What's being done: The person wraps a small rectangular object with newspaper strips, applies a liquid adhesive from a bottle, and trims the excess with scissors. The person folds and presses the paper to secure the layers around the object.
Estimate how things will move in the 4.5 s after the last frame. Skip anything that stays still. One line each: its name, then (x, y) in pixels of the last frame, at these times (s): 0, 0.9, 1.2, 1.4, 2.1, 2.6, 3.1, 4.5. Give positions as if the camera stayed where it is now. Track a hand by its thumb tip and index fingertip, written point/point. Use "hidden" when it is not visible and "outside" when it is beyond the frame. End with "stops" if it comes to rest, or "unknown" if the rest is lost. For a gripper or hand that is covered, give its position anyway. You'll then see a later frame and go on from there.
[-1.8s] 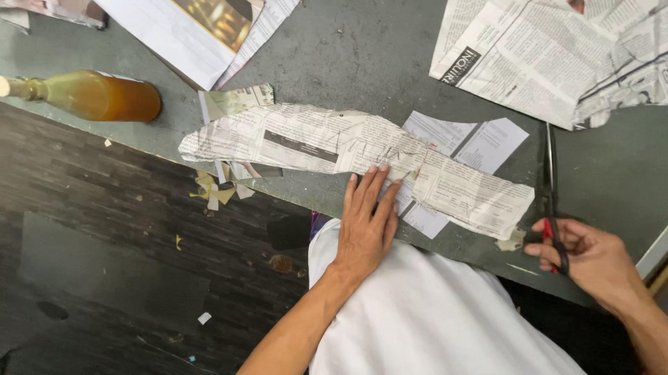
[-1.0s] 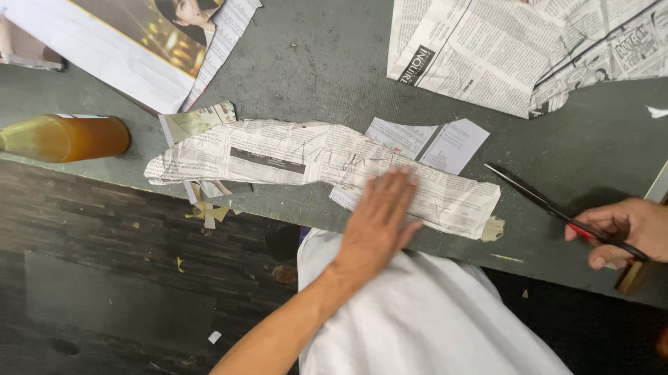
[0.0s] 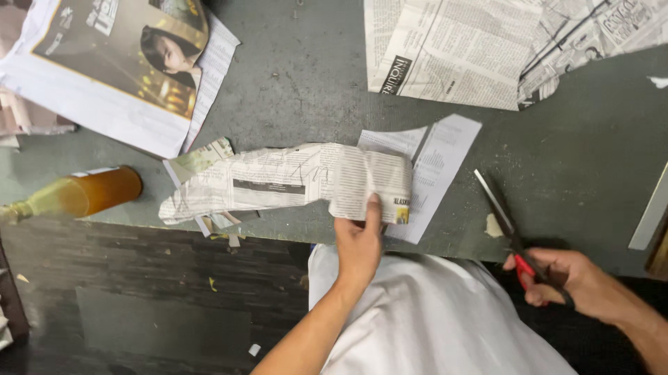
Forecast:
scissors with red and black handles: (517, 245) (418, 279) (401, 257) (398, 254) (398, 245) (403, 231) (409, 224) (509, 164)
long newspaper pattern strip: (318, 175) (311, 171) (311, 172) (309, 173) (312, 173) (318, 175) (316, 173) (333, 172)
left hand: (374, 196)/(378, 191) (346, 171)/(353, 166) (349, 172)/(362, 170) (347, 173)/(358, 169) (357, 181)/(358, 167) (361, 181)/(362, 170) (369, 205)/(377, 174) (397, 195)/(392, 167)
right hand: (516, 297)/(508, 267) (397, 322)/(407, 274) (372, 301)/(390, 271) (366, 299)/(388, 268) (367, 288)/(382, 273) (372, 270)/(384, 258) (393, 263)/(394, 257) (527, 214)/(513, 194)

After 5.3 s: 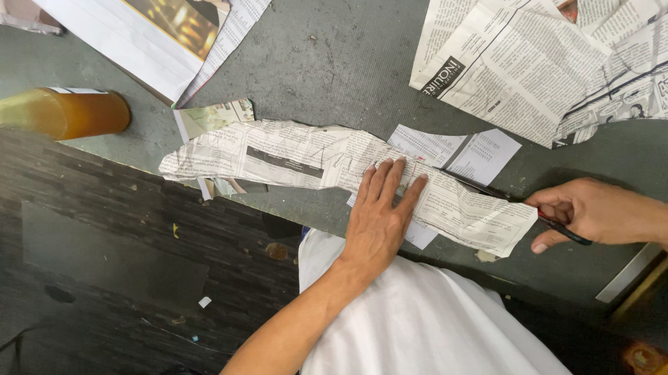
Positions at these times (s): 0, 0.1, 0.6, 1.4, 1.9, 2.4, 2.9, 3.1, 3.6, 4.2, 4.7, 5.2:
scissors with red and black handles: (511, 200) (512, 200) (514, 200) (501, 200) (491, 200) (488, 199) (486, 199) (487, 199) (479, 197) (469, 196) (466, 195) (463, 192)
left hand: (409, 206)/(421, 174) (409, 205)/(421, 173) (413, 201)/(415, 169) (414, 199)/(410, 168) (413, 200)/(408, 170) (410, 200)/(407, 171) stops
right hand: (531, 248)/(517, 223) (534, 250)/(525, 224) (533, 252)/(536, 231) (515, 255)/(508, 228) (507, 255)/(506, 222) (505, 253)/(508, 216) (502, 253)/(514, 214) (500, 252)/(512, 214) (493, 250)/(504, 212) (479, 250)/(486, 216) (475, 246)/(482, 211) (471, 246)/(482, 218)

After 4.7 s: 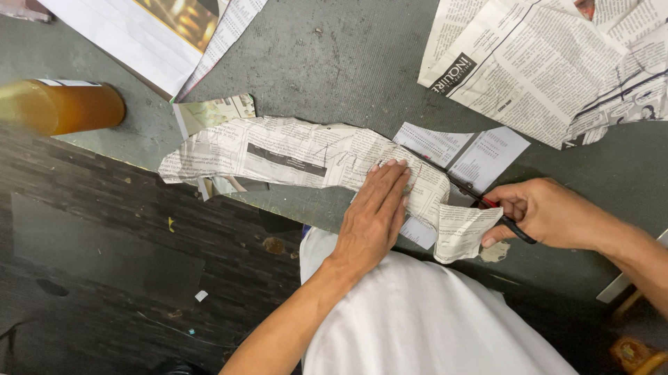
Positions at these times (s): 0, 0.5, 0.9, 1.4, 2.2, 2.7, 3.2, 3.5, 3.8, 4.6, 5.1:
scissors with red and black handles: (470, 193) (466, 190) (461, 184) (538, 198) (456, 298) (453, 290) (466, 274) (468, 256) (469, 245) (465, 237) (457, 233)
long newspaper pattern strip: (349, 157) (350, 158) (350, 158) (368, 165) (397, 176) (397, 177) (394, 173) (380, 169) (372, 163) (366, 157) (357, 160)
left hand: (403, 199)/(407, 171) (403, 200)/(408, 173) (401, 199)/(406, 172) (350, 154)/(366, 125) (371, 198)/(388, 186) (371, 201)/(388, 186) (362, 196)/(384, 187) (361, 194)/(383, 192) (363, 199)/(381, 196) (361, 199)/(379, 192) (356, 195)/(377, 194)
right hand: (479, 244)/(486, 209) (475, 244)/(486, 216) (470, 235)/(476, 209) (531, 254)/(551, 227) (451, 342)/(459, 317) (454, 339)/(459, 312) (466, 324)/(471, 298) (474, 308)/(477, 279) (480, 297)/(484, 268) (477, 289)/(484, 265) (471, 284)/(476, 258)

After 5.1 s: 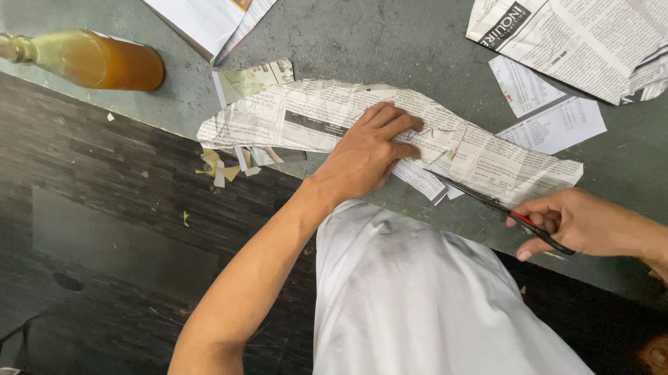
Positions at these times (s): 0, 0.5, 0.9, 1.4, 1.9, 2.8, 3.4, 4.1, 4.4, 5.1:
scissors with red and black handles: (495, 205) (487, 199) (483, 195) (474, 189) (472, 188) (417, 268) (449, 305) (581, 231) stops
long newspaper pattern strip: (397, 120) (396, 119) (398, 118) (397, 116) (397, 116) (433, 150) (423, 152) (402, 129) (402, 129) (407, 115)
white printed paper sheet: (549, 111) (549, 111) (549, 111) (549, 111) (549, 111) (549, 111) (549, 111) (549, 111) (549, 111) (529, 182)
left hand: (395, 157)/(417, 155) (390, 156)/(417, 155) (388, 156)/(417, 156) (386, 157)/(417, 151) (385, 154)/(416, 150) (440, 147)/(470, 105) (426, 132)/(430, 118) (408, 113)/(425, 91) (415, 113)/(431, 90) (477, 171)/(513, 168)
right hand: (513, 256)/(516, 232) (502, 251)/(507, 227) (497, 247)/(501, 225) (490, 241)/(494, 217) (487, 237)/(491, 209) (410, 304)/(412, 285) (421, 304)/(445, 289) (401, 257)/(407, 256) (451, 231)/(458, 230) (467, 196)/(504, 215)

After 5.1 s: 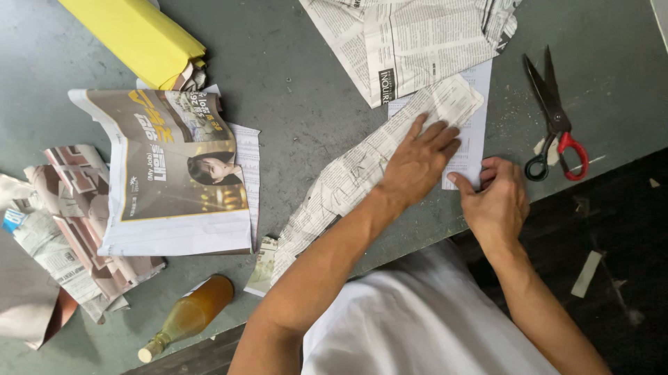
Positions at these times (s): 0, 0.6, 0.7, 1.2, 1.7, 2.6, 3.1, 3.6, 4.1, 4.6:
white printed paper sheet: (467, 141) (474, 126) (473, 127) (463, 119) (426, 139) stops
small white and blue paper scrap: hidden hidden hidden (428, 211) (378, 145) (384, 133) (366, 162) (364, 159) (365, 161) (372, 173)
left hand: (437, 160)/(455, 138) (447, 166)/(481, 145) (448, 168)/(479, 146) (446, 171)/(473, 144) (345, 167)/(358, 147) stops
right hand: (449, 179)/(483, 167) (470, 163)/(469, 168) (470, 161)/(467, 168) (432, 206)/(434, 199) (398, 152)/(382, 137) (403, 136)/(395, 124) (384, 174)/(370, 167) (383, 181)/(365, 168) (386, 184)/(366, 170) (396, 194)/(373, 181)

